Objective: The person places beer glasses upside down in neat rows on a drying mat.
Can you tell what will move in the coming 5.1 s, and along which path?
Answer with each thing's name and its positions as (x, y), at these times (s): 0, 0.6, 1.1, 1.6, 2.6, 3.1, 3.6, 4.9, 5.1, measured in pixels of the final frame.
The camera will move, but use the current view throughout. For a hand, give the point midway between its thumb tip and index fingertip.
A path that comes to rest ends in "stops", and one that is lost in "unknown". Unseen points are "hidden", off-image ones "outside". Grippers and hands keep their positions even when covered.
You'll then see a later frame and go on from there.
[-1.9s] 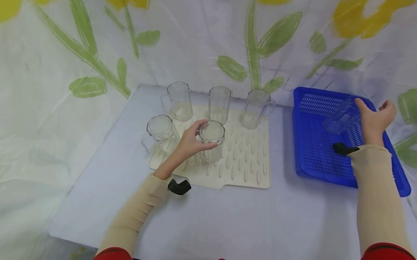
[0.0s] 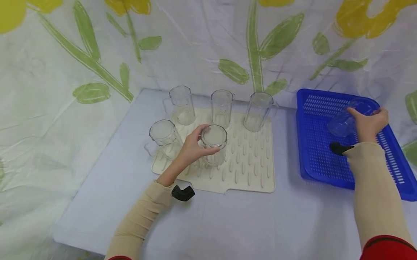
clear glass beer mug: (347, 118) (348, 120) (348, 118) (347, 118) (350, 121) (341, 122) (320, 130) (278, 159) (278, 160)
left hand: (211, 136) (212, 136) (212, 136) (211, 136) (211, 137) (211, 136) (212, 137) (209, 133) (218, 142)
right hand: (359, 106) (360, 106) (364, 105) (364, 106) (373, 104) (360, 108) (330, 119) (282, 153) (281, 155)

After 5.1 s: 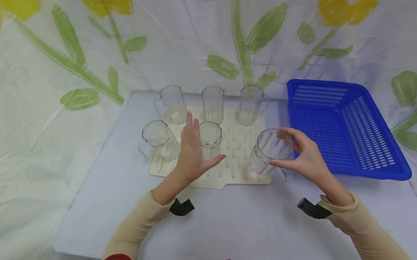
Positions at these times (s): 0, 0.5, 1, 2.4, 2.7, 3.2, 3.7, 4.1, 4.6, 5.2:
clear glass beer mug: (270, 152) (266, 151) (255, 157) (256, 160) (253, 156) (247, 151) (250, 154) (255, 157) (254, 157) (253, 150)
left hand: (209, 138) (237, 167) (241, 170) (226, 162) (225, 155) (230, 144) (247, 146) (258, 152) (258, 152) (258, 141)
right hand: (273, 147) (271, 145) (266, 148) (277, 158) (273, 158) (261, 160) (251, 167) (250, 167) (249, 166) (259, 161)

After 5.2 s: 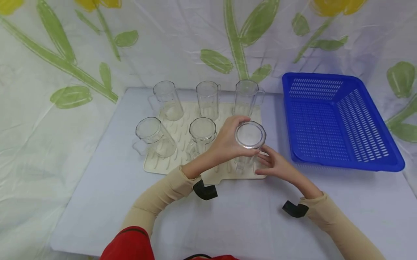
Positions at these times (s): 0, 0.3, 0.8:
right hand: (254, 157) (257, 160) (261, 164)

